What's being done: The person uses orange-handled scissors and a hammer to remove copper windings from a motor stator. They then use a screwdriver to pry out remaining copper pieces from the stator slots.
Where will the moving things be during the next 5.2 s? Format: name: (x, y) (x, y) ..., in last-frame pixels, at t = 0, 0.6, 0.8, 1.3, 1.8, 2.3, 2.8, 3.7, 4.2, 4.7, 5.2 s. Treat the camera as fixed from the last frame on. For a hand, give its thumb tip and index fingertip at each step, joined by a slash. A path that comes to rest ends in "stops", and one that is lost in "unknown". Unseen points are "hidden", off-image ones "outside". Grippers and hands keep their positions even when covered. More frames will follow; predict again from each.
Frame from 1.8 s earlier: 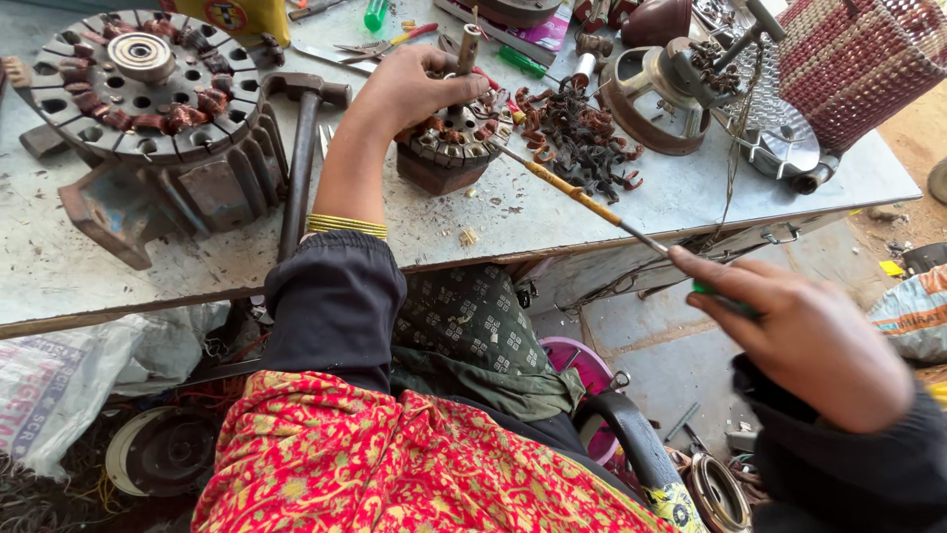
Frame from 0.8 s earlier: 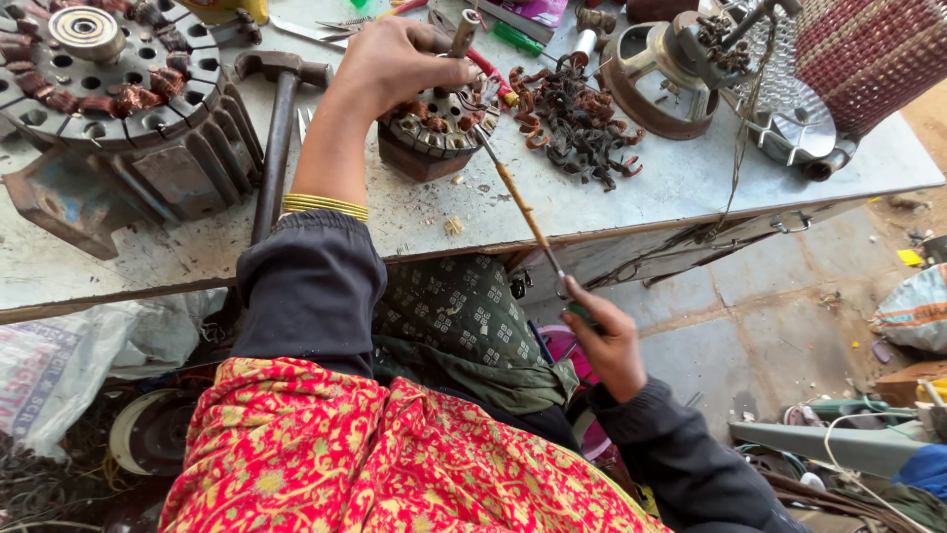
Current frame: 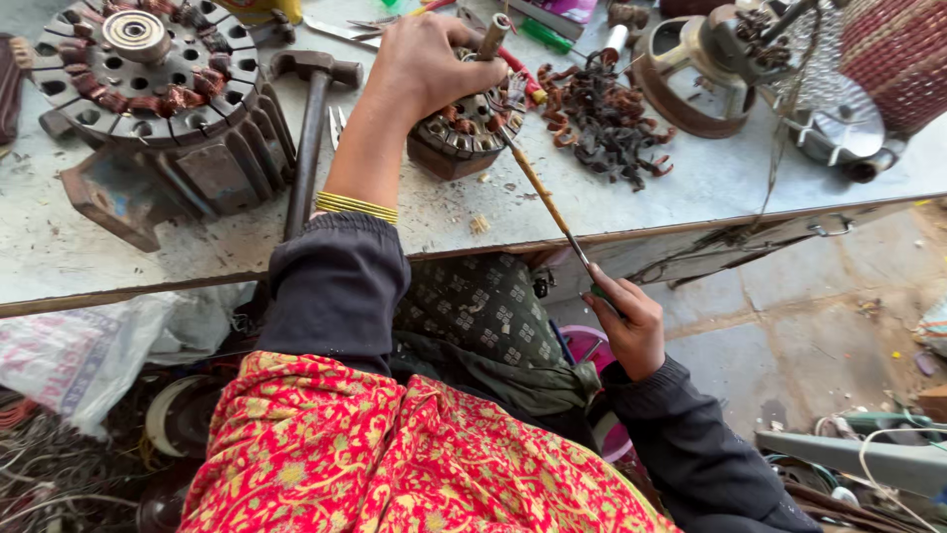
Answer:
long green-handled screwdriver: (562, 227) (607, 235) (652, 251) (659, 218) (685, 222) (659, 225) (650, 223) (626, 232) (646, 198) (630, 232) (657, 214)
small round stator with shaft: (468, 110) (477, 85) (490, 90) (494, 77) outside outside (463, 23) (485, 93) (489, 93) (488, 87) (487, 96)
left hand: (500, 66)/(482, 42) (507, 55)/(494, 29) (521, 55)/(494, 32) (513, 30)/(487, 53) outside outside outside (524, 54)/(485, 56) (517, 132)/(486, 59) (499, 52)/(484, 59) (501, 56)/(477, 74)
right hand: (588, 297)/(595, 264) (651, 325)/(655, 279) (684, 344)/(693, 293) (690, 324)/(705, 276) (705, 327)/(726, 279) (687, 325)/(703, 273) (683, 327)/(697, 276) (667, 322)/(673, 270) (671, 294)/(686, 243) (675, 325)/(679, 275) (729, 308)/(716, 241)

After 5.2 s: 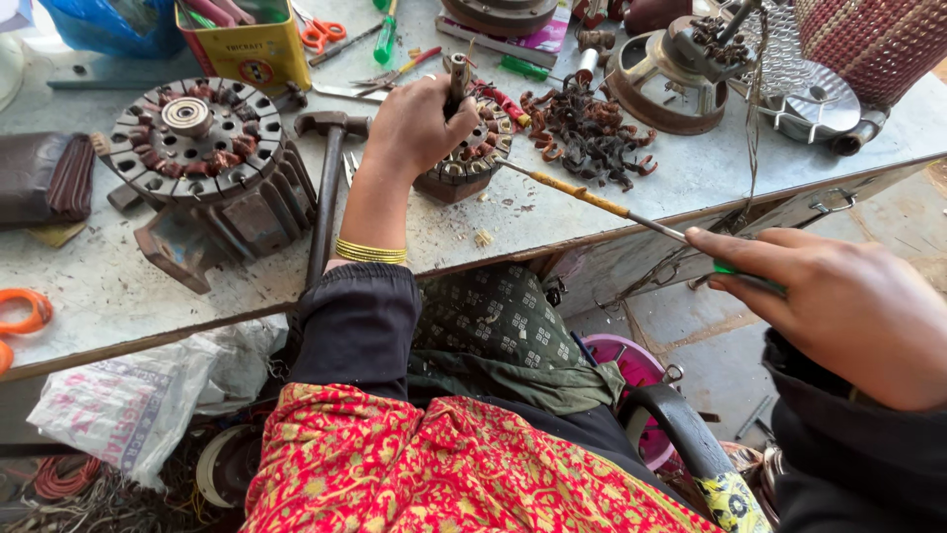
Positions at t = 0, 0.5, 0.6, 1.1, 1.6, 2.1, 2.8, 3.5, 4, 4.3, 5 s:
long green-handled screwdriver: (629, 215) (621, 212) (620, 212) (621, 214) (623, 208) (582, 229) (573, 249) (662, 232) (631, 214) (624, 201) (624, 194)
left hand: (467, 101)/(450, 120) (474, 100)/(458, 110) (477, 98)/(459, 107) (500, 113)/(465, 91) (489, 103)/(470, 99) (479, 98)/(459, 96) (478, 103)/(457, 98) (479, 100)/(457, 95) (478, 101)/(461, 90) (484, 106)/(468, 94) (475, 98)/(470, 96)
right hand: (713, 290)/(689, 229) (700, 285)/(683, 230) (704, 286)/(687, 231) (706, 291)/(689, 230) (706, 281)/(684, 226) (628, 298)/(622, 258) (619, 309)/(610, 275) (721, 303)/(717, 258) (703, 294)/(690, 239) (707, 277)/(689, 221) (701, 259)/(680, 207)

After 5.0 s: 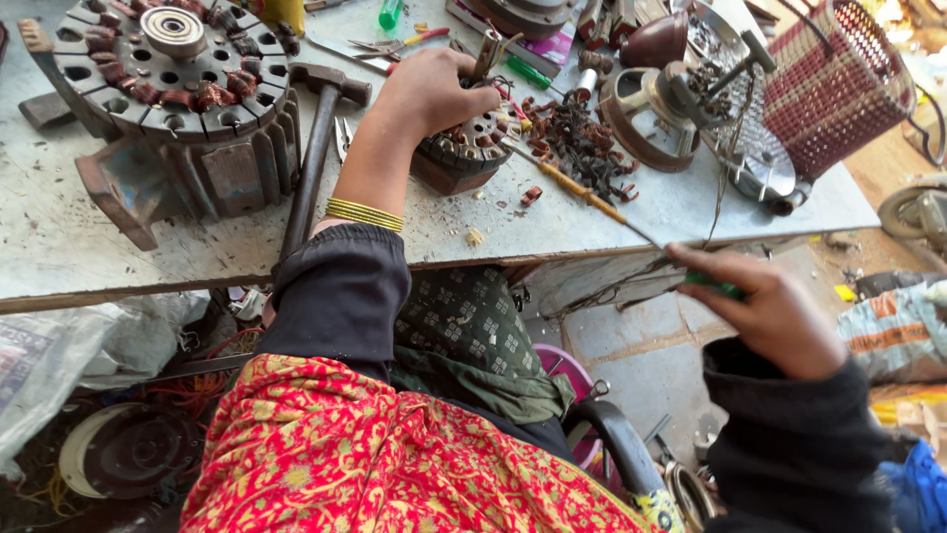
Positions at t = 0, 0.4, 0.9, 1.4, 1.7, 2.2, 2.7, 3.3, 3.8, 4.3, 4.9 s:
long green-handled screwdriver: (618, 219) (606, 213) (548, 245) (620, 241) (598, 250) (605, 225) (622, 227) (629, 218) (551, 251) (566, 255) (595, 261)
left hand: (490, 94)/(480, 91) (500, 93)/(480, 82) (487, 83)/(476, 84) (507, 98)/(454, 82) (496, 89)/(458, 74) (499, 82)/(455, 72) (495, 88)/(457, 72) (501, 98)/(467, 78) (505, 86)/(467, 91) (503, 102)/(475, 78) (513, 110)/(471, 80)
right hand: (676, 291)/(665, 242) (660, 286)/(652, 243) (560, 304)/(546, 281) (650, 320)/(655, 280) (642, 328)/(642, 281) (632, 309)/(631, 272) (680, 304)/(671, 255) (697, 291)/(679, 242) (574, 319)/(572, 281) (596, 309)/(587, 278) (638, 348)/(638, 302)

